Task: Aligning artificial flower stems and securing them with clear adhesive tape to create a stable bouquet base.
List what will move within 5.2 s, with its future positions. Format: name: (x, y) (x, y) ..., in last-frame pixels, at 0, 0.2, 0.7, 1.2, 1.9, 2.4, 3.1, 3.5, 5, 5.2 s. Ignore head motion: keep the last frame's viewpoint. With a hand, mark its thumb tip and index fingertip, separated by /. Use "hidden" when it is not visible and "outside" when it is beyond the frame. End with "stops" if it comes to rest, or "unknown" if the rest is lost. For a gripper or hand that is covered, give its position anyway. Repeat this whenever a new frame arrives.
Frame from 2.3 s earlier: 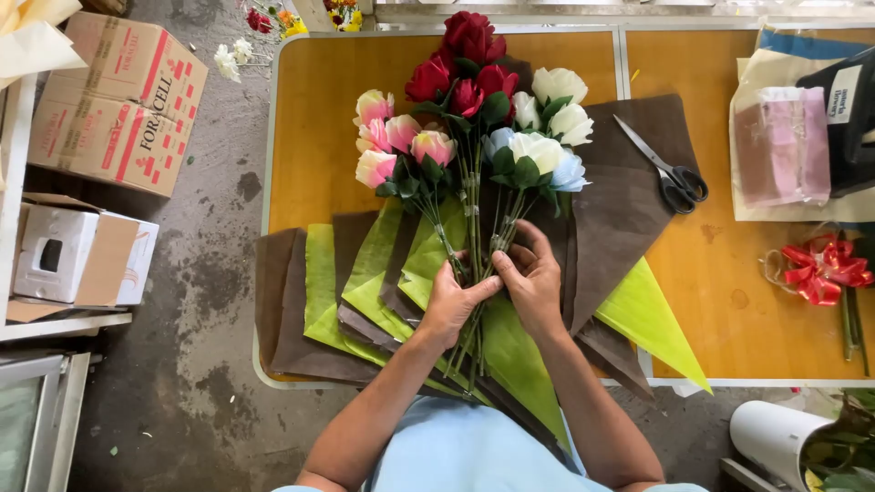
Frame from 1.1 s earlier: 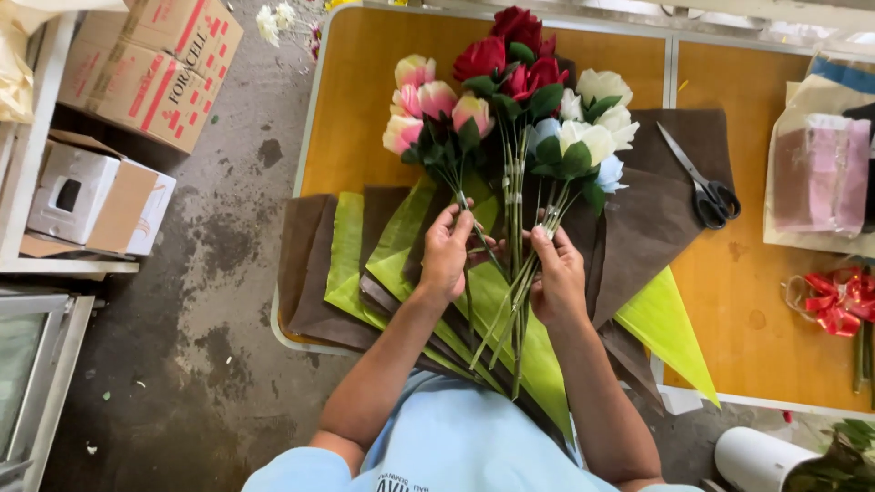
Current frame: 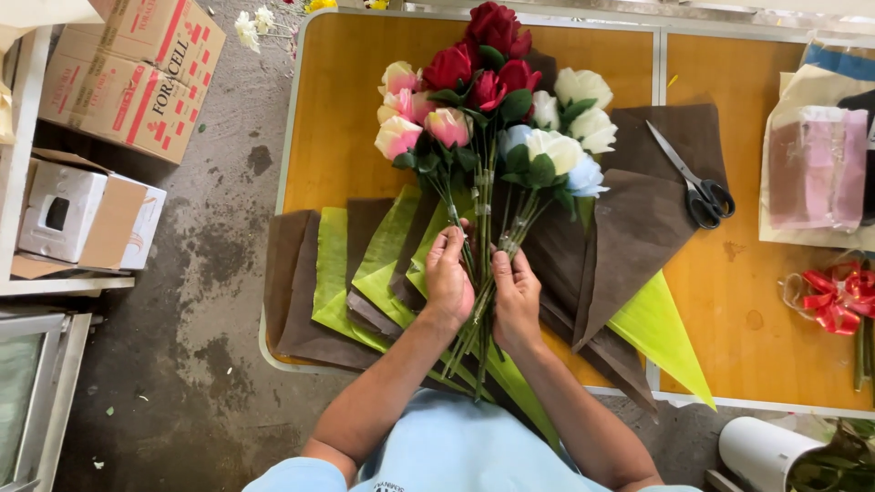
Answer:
pink artificial rose bunch: (428, 142) (423, 143) (408, 148) (408, 150) (410, 151) (406, 156) (412, 153) (416, 148) (410, 42) (436, 37)
red artificial rose bunch: (484, 93) (469, 90) (465, 89) (460, 91) (461, 91) (456, 101) (460, 100) (464, 93) outside outside
white and blue artificial rose bunch: (554, 153) (539, 152) (541, 152) (537, 153) (541, 137) (529, 142) (525, 145) (529, 141) (682, 53) (695, 72)
left hand: (456, 230)/(463, 229) (445, 234)/(451, 225) (437, 233)/(448, 221) (450, 264)/(456, 263) (473, 281)/(445, 278) (490, 290)/(445, 275) (483, 273)/(471, 282) (477, 274)/(471, 293) (501, 279)/(508, 250) (509, 282)/(507, 233)
right hand: (504, 251)/(500, 237) (496, 248)/(494, 230) (492, 247)/(492, 232) (492, 247)/(493, 233) (506, 241)/(507, 227) (495, 237)/(495, 222) (528, 253)/(531, 230) (484, 255)/(485, 234) (509, 245)/(509, 206) (512, 248)/(517, 210)

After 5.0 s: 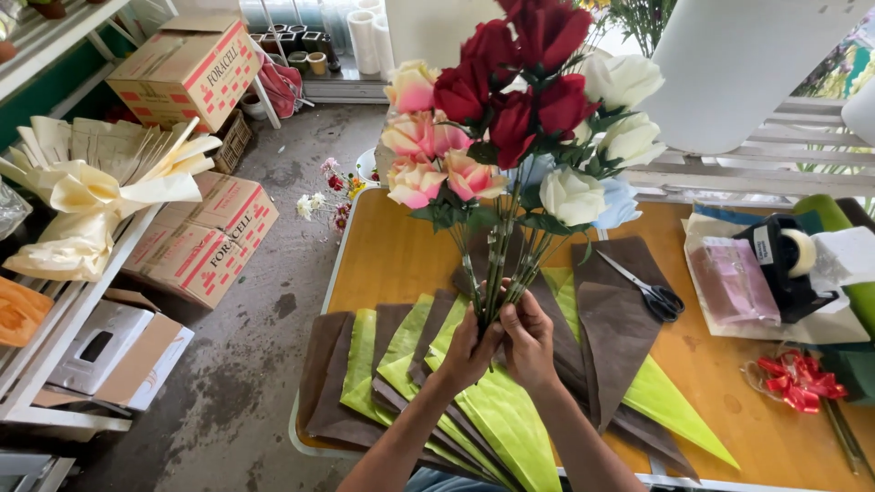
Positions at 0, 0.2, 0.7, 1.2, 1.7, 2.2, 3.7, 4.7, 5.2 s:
pink artificial rose bunch: (440, 180) (454, 179) (458, 176) (462, 180) (456, 191) (459, 194) (466, 179) (462, 191) (440, 186)
red artificial rose bunch: (517, 115) (528, 126) (532, 145) (524, 151) (504, 164) (507, 165) (557, 139) (543, 134) (524, 133)
white and blue artificial rose bunch: (581, 180) (592, 190) (586, 187) (580, 191) (561, 197) (558, 197) (596, 200) (596, 196) (591, 193)
left hand: (501, 317)/(504, 298) (507, 325)/(502, 287) (501, 324)/(489, 282) (496, 318)/(492, 278) (494, 328)/(502, 305) (497, 326)/(500, 307) (504, 328)/(508, 315) (502, 330)/(504, 317) (500, 327)/(503, 322)
right hand: (505, 305)/(503, 280) (508, 308)/(508, 283) (471, 295)/(475, 275) (461, 298)/(463, 287) (461, 303)/(465, 291) (462, 303)/(467, 293) (505, 272)/(509, 269) (520, 268)/(529, 271) (536, 266)/(523, 260)

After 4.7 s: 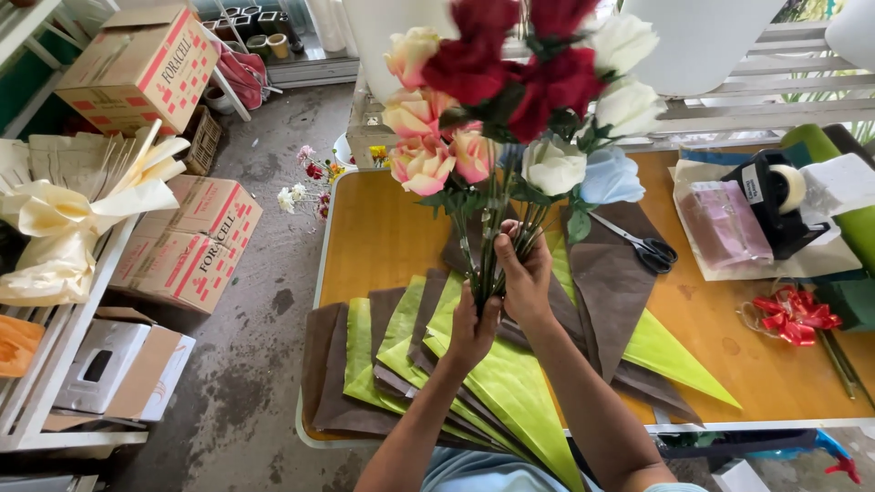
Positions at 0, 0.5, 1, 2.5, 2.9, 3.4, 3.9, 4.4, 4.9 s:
pink artificial rose bunch: (437, 164) (414, 161) (389, 160) (408, 143) (444, 146) (393, 148) (431, 139) (439, 140) (439, 144)
red artificial rose bunch: (514, 93) (494, 95) (472, 90) (530, 88) (511, 96) (525, 93) (513, 99) (516, 97) (517, 113)
white and blue artificial rose bunch: (574, 153) (569, 150) (580, 157) (613, 149) (590, 151) (601, 156) (592, 167) (596, 164) (587, 168)
left hand: (495, 300)/(495, 286) (492, 298)/(494, 292) (481, 288)/(485, 276) (437, 267)/(452, 250) (476, 273)/(489, 269) (451, 268)/(463, 261) (478, 259)/(488, 245) (491, 267)/(487, 242) (487, 265)/(485, 240)
right hand: (505, 236)/(514, 238) (520, 232)/(507, 228) (538, 233)/(516, 232) (511, 236)/(532, 232) (500, 243)/(523, 236) (504, 237)/(526, 234) (498, 241)/(517, 238) (506, 240)/(523, 239) (495, 240)/(515, 239)

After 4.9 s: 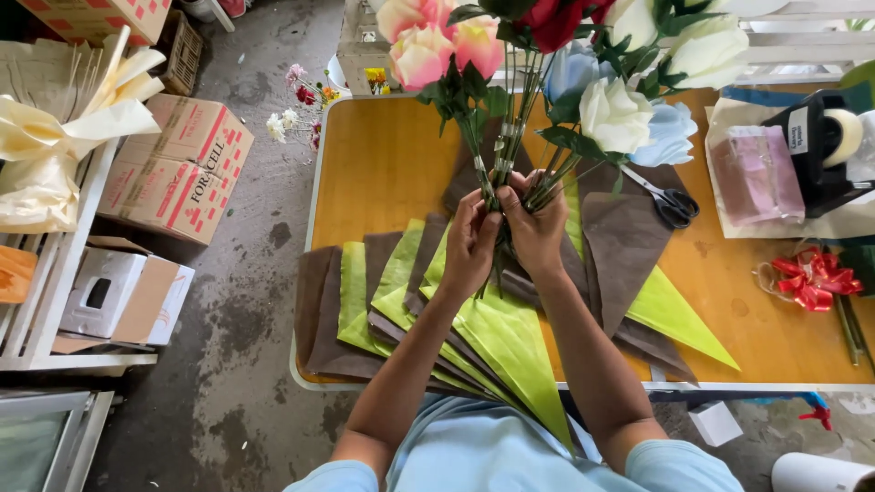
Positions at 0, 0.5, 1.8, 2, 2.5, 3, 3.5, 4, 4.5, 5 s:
pink artificial rose bunch: (446, 66) (418, 75) (484, 38) (495, 30) (474, 41) (411, 78) (400, 110) (424, 185) stops
red artificial rose bunch: (544, 27) (520, 20) (612, 7) (606, 10) (597, 18) (531, 17) (577, 12) (461, 145) stops
white and blue artificial rose bunch: (622, 104) (614, 91) (675, 105) (671, 112) (665, 104) (629, 86) (664, 67) (529, 176) stops
left hand: (494, 214)/(493, 186) (494, 221)/(472, 183) (514, 219)/(498, 182) (501, 211)/(497, 189) (503, 161)/(504, 147) (450, 192)/(446, 169) (445, 199)/(443, 184) (455, 241)/(460, 242) (463, 360)/(473, 317) (434, 273)/(428, 264)
right hand: (506, 186)/(528, 186) (497, 185)/(521, 186) (510, 183)/(544, 190) (511, 184)/(542, 189) (521, 179)/(545, 184) (508, 180)/(520, 184) (571, 168)/(582, 174) (481, 231)/(489, 230) (515, 257)/(542, 235) (492, 278)/(507, 250)

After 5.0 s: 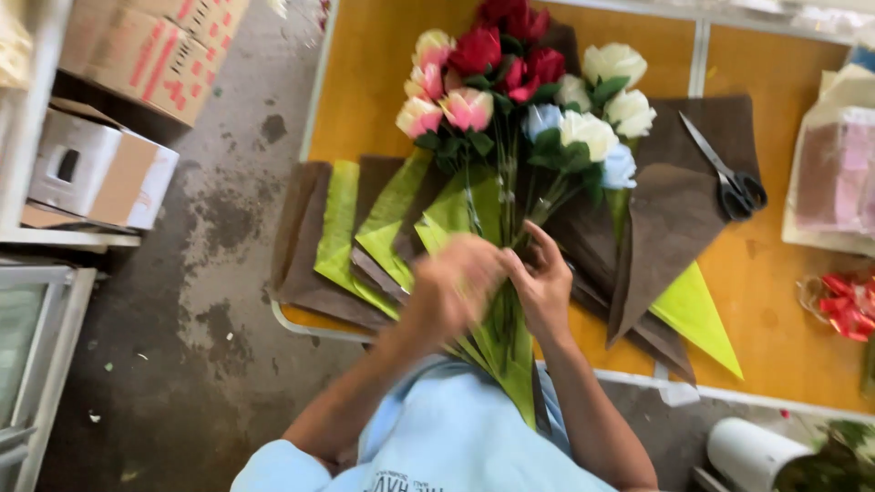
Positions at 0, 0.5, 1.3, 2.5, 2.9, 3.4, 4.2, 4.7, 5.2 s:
pink artificial rose bunch: (447, 120) (447, 120) (452, 130) (446, 122) (439, 118) (432, 116) (433, 130) stops
red artificial rose bunch: (509, 75) (509, 75) (514, 96) (522, 105) (512, 101) stops
white and blue artificial rose bunch: (585, 137) (581, 147) (577, 144) (588, 153) (587, 160) (587, 158) (582, 157) (576, 156) (579, 151)
left hand: (446, 245)/(440, 229) (497, 249)/(502, 254) (490, 249)/(491, 253) (479, 210)/(485, 210) (461, 204)/(468, 201) (473, 201)/(476, 196) (489, 219)/(485, 205) (503, 228)/(476, 207) (489, 221)/(478, 208)
right hand: (510, 254)/(534, 224) (513, 247)/(528, 228) (522, 246)/(538, 231) (507, 239)/(521, 222) (520, 243)/(521, 234) (546, 239)/(533, 240) (527, 236)/(529, 231) (515, 234)/(515, 224) (511, 230)/(510, 223)

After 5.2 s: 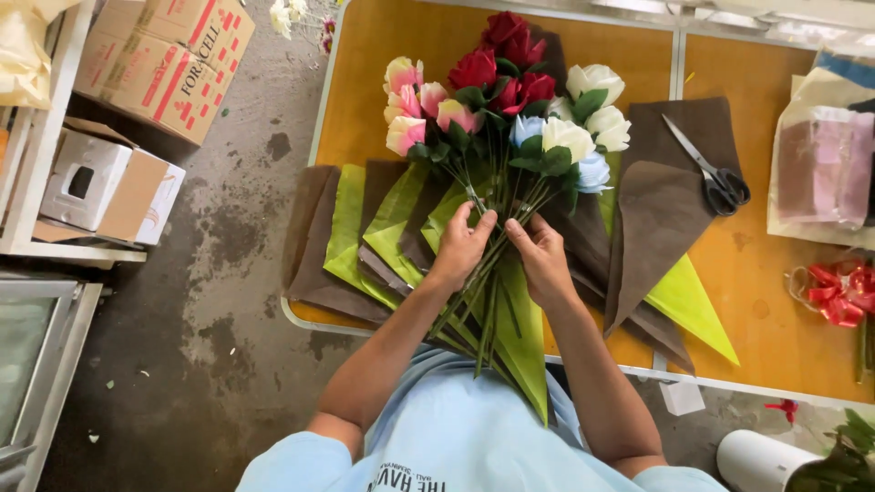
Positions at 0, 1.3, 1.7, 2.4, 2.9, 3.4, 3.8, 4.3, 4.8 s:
pink artificial rose bunch: (429, 134) (438, 121) (415, 65) outside outside outside outside outside outside
red artificial rose bunch: (502, 87) (499, 88) (529, 10) outside outside outside outside outside outside
white and blue artificial rose bunch: (566, 142) (562, 140) (631, 89) outside outside outside outside outside outside
left hand: (486, 212)/(475, 202) (473, 206)/(458, 190) (480, 208)/(474, 169) (545, 91)/(542, 26) (537, 106)/(540, 58) (523, 111)/(540, 76) (537, 111)/(544, 75) (523, 137)/(517, 77) (545, 155)/(533, 92)
right hand: (506, 214)/(505, 208) (489, 224)/(502, 210) (509, 208)/(524, 195) (577, 80)/(603, 79) (566, 97)/(581, 85) (574, 103)/(587, 88) (572, 98)/(588, 84) (556, 99)/(571, 85) (565, 103)/(576, 85)

